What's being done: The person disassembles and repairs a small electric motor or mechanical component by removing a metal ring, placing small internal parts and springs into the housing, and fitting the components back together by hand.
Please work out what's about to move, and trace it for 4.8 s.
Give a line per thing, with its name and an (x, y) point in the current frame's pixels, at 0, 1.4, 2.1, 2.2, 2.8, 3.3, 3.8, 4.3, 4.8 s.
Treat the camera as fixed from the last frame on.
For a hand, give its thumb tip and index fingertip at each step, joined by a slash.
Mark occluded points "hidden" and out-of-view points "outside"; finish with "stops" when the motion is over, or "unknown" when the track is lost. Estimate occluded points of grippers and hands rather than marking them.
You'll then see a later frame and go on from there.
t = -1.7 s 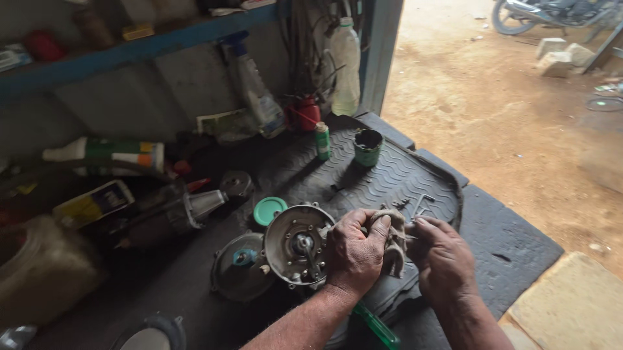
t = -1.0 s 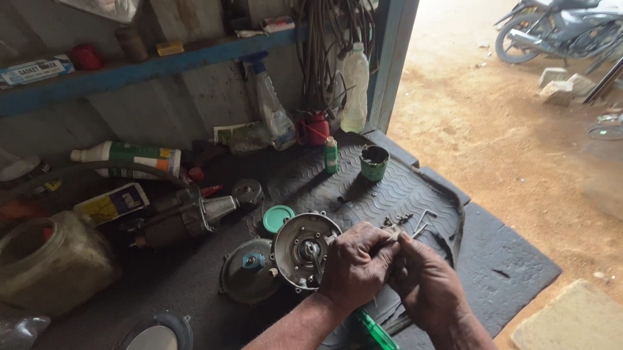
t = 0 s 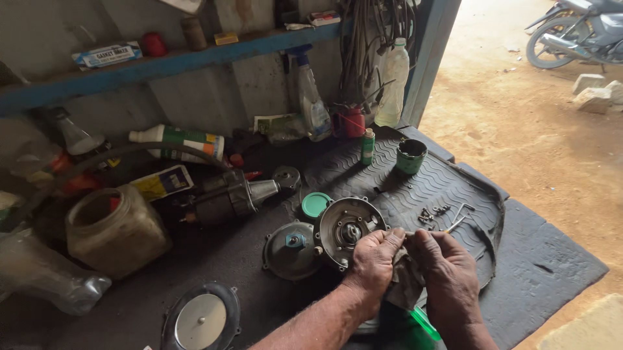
dirty beige rag: (405, 280) (372, 303) (251, 282) stops
small metal part: (409, 234) (437, 268) (433, 276) (431, 274) (353, 231) (351, 231) hidden hidden hidden
left hand: (398, 228)/(405, 241) (340, 272)/(344, 282) (359, 271)/(319, 208) (364, 263)/(320, 203) stops
right hand: (425, 237)/(414, 238) (444, 273)/(444, 263) (438, 282)/(438, 270) (438, 278)/(437, 267) (361, 235)/(359, 228) (358, 234)/(356, 227) (353, 234)/(354, 229) (351, 234)/(353, 230) (356, 241)/(356, 234)

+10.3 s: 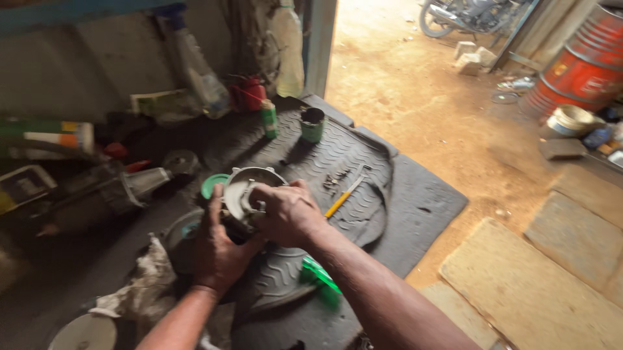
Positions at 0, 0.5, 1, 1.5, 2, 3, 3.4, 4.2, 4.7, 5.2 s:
round open metal housing: (250, 198) (253, 195) (253, 192) (259, 194) (264, 197) (255, 198) (257, 196) stops
left hand: (268, 235)/(216, 184) (273, 231)/(223, 184) (273, 229)/(220, 184) (275, 230)/(223, 183) (279, 230)/(225, 184) stops
right hand: (255, 216)/(256, 205) (260, 212)/(261, 204) (260, 217)/(261, 203) (260, 216)/(263, 207) (286, 177)/(296, 173) (265, 184)/(269, 178) (273, 183)/(275, 179) (267, 182)/(277, 182) stops

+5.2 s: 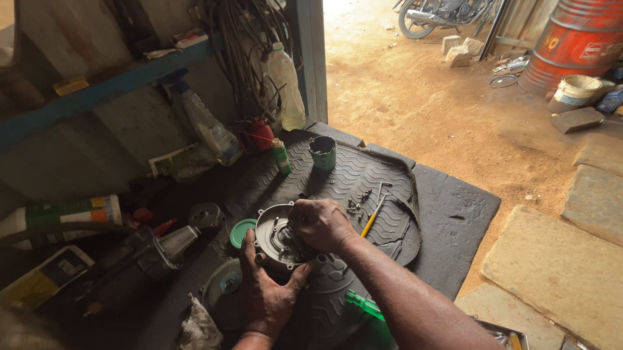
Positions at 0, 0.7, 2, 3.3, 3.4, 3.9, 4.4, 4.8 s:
right hand: (289, 221)/(295, 216) (290, 221)/(297, 217) (300, 211)/(299, 207) (306, 242)/(303, 238) stops

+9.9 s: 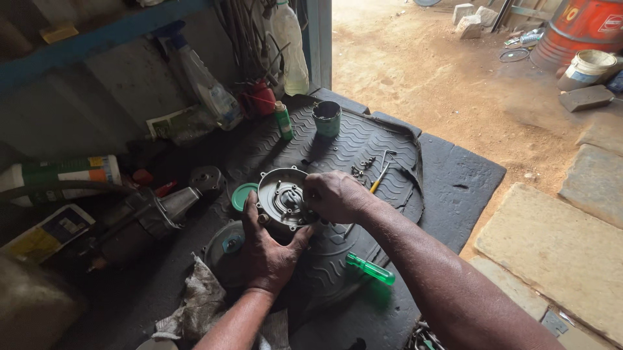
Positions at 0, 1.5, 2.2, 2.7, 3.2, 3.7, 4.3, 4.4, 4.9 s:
right hand: (307, 200)/(307, 197) (300, 195)/(302, 188) (273, 200)/(277, 192) stops

